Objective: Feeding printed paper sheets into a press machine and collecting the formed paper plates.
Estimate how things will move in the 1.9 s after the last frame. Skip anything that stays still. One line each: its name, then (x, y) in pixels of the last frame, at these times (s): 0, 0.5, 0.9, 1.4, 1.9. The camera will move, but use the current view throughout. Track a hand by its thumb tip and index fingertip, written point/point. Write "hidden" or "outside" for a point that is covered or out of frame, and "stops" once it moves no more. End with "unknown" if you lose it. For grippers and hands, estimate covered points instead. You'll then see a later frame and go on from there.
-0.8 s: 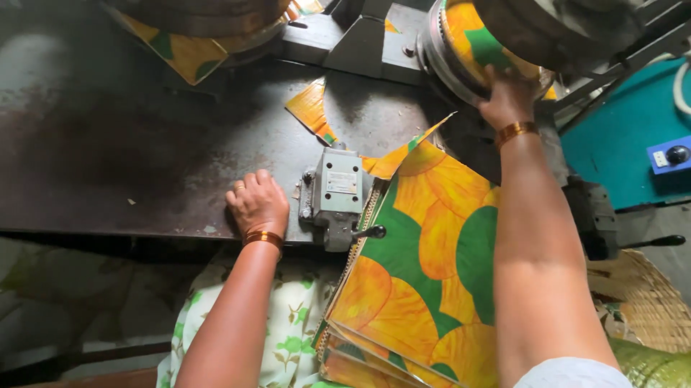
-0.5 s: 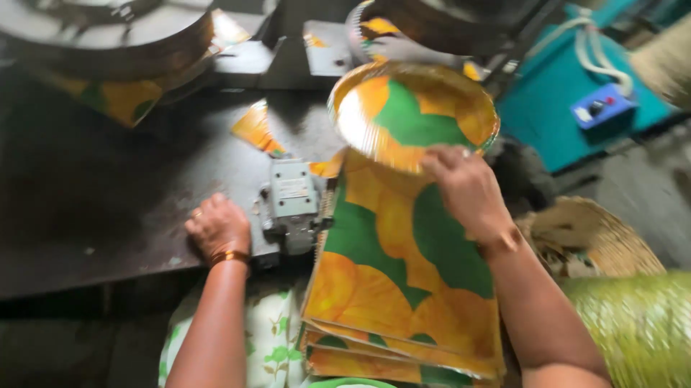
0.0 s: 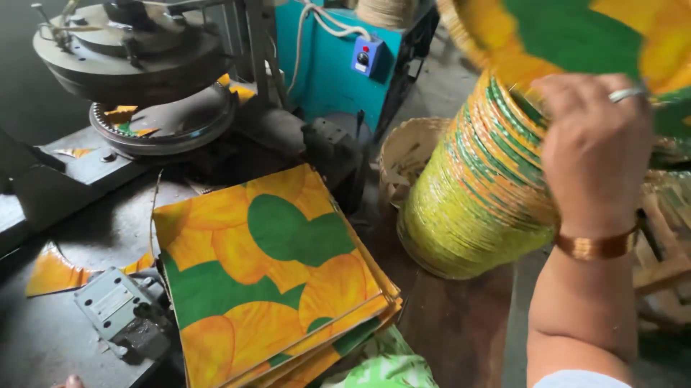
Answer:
yellow-green printed paper sheet: (265, 275) (265, 275) (271, 234) (307, 194) (244, 133)
yellow-green printed paper sheet: hidden hidden hidden (312, 230) (297, 273)
left hand: (106, 334)/(101, 349) (198, 366)/(176, 355) (241, 356)/(206, 341) (237, 358)/(209, 340) (91, 344)/(52, 349)
right hand: (557, 114)/(529, 95) (374, 219)/(383, 190) (369, 248)/(373, 234) (404, 190)/(408, 184) (338, 130)/(334, 128)

